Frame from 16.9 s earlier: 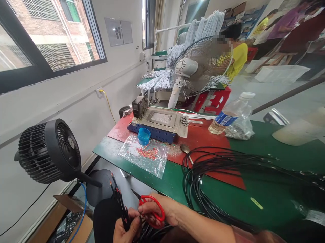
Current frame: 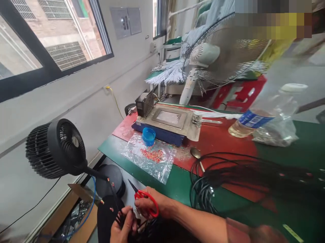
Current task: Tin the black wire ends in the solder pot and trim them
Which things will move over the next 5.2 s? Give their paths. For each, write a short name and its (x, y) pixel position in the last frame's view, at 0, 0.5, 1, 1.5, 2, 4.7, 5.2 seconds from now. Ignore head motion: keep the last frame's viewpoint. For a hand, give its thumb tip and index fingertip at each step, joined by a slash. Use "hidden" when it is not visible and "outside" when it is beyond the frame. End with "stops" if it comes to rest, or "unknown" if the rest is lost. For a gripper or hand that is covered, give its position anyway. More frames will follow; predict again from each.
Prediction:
red-handled scissors: (144, 199) (142, 202) (142, 203) (141, 203) (143, 198) (157, 133) (162, 133)
right hand: (134, 202)/(142, 211) (134, 207)/(141, 212) (134, 210)/(142, 212) (133, 213)/(140, 213) (133, 205)/(140, 207) (153, 131)/(153, 134) (152, 132)/(151, 135)

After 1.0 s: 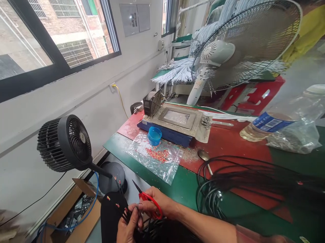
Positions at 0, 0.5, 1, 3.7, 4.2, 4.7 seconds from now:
red-handled scissors: (147, 201) (146, 201) (148, 196) (164, 133) (169, 132) (151, 189)
single black wire: hidden hidden hidden (165, 165) (172, 168) (144, 189)
right hand: (139, 208)/(147, 210) (139, 210)/(144, 211) (138, 202)/(145, 205) (159, 130)/(160, 133) (160, 131)/(158, 134) (137, 189)/(135, 188)

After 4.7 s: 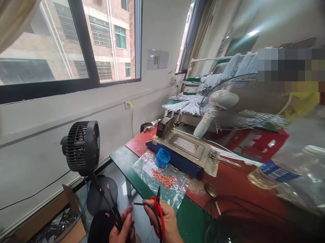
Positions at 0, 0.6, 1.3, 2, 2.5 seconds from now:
red-handled scissors: (158, 211) (156, 218) (154, 222) (156, 220) (155, 213)
bundle of black wires with stripped ends: hidden (124, 225) (124, 225) (121, 224) (114, 225)
single black wire: (151, 209) (150, 216) stops
right hand: (145, 207)/(141, 205) (145, 211)/(142, 210) (144, 215)/(141, 212) (144, 215)/(141, 211) (142, 211)/(139, 212)

